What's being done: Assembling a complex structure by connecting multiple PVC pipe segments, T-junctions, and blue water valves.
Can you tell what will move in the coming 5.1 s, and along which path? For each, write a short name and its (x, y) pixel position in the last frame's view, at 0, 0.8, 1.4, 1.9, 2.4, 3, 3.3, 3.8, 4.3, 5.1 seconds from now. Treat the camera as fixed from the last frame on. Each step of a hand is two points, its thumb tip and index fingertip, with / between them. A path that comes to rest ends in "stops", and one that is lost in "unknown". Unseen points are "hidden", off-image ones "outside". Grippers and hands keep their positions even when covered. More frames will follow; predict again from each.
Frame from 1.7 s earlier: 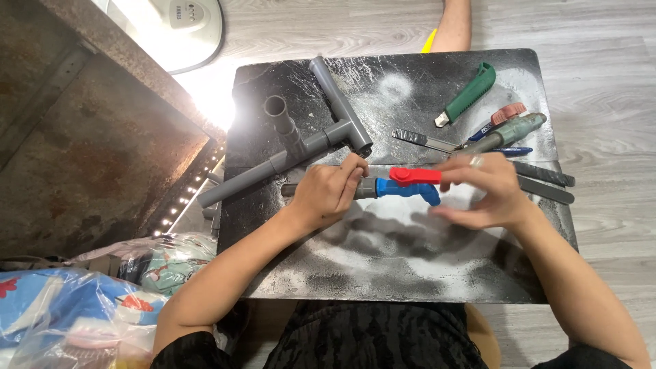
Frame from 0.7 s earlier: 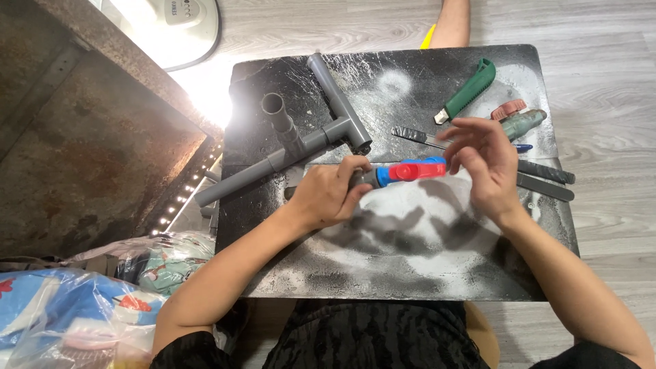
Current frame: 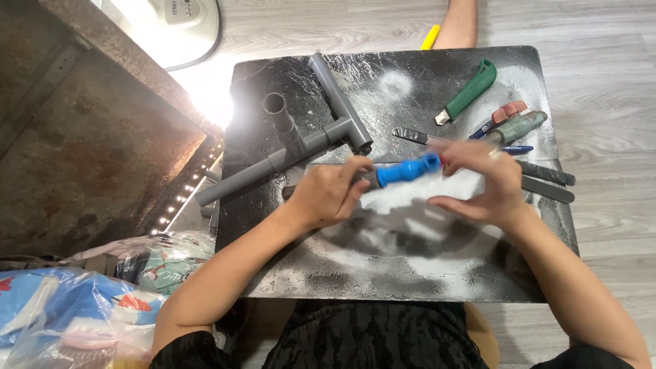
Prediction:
blue water valve with red handle: (409, 169) (411, 184) (408, 187) (406, 171) (405, 187) (404, 173) (409, 175) (401, 185) (399, 193) (414, 184)
short gray PVC pipe with coupling: (331, 186) (331, 188) (331, 192) (330, 190) (331, 200) (327, 189) (327, 188) (326, 191) (329, 192) (333, 190)
left hand: (365, 183)/(368, 165) (370, 185)/(372, 161) (358, 173)/(366, 164) (367, 183)/(370, 163) (371, 214)/(363, 182) (367, 193)/(367, 169) (368, 194)/(364, 174) (360, 184)/(367, 175) (368, 185)/(370, 180) (371, 197)/(371, 174)
right hand: (423, 194)/(440, 154) (413, 200)/(414, 175) (440, 186)/(424, 174) (441, 189)/(440, 133) (448, 174)/(413, 185) (432, 164)/(458, 186) (436, 159)/(432, 154) (437, 164)/(418, 149) (408, 189)/(397, 191) (413, 182)/(427, 181)

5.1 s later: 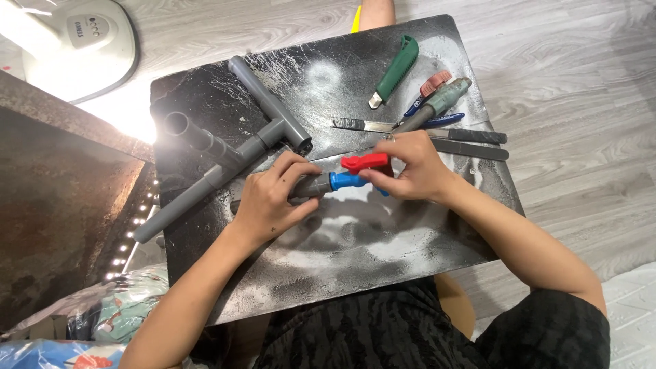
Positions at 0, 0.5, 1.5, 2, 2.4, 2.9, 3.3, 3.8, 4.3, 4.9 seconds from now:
blue water valve with red handle: (360, 174) (360, 175) (361, 194) (362, 198) (353, 198) (370, 191) (371, 188) (367, 186) stops
rusty metal panel with LED strip: (62, 195) (62, 195) hidden hidden hidden outside stops
left hand: (323, 194)/(318, 171) (309, 215)/(283, 184) unknown
right hand: (358, 173)/(372, 169) (358, 183)/(370, 165) (365, 205)/(358, 182) (361, 206)/(354, 184) (354, 212)/(345, 184) (367, 206)/(360, 182) (370, 205)/(360, 180) (365, 203)/(356, 177) stops

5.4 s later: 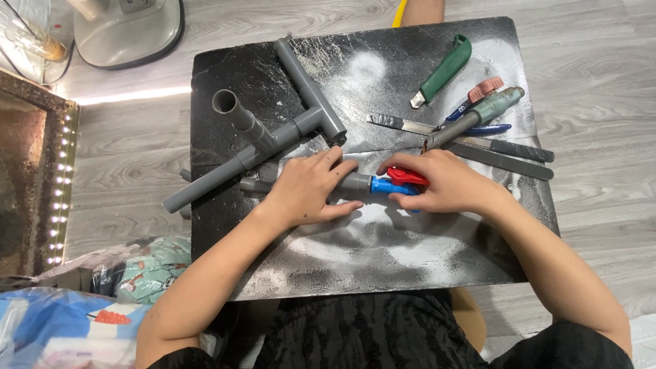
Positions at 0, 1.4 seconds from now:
left hand: (361, 204)/(352, 165) (327, 201)/(351, 163)

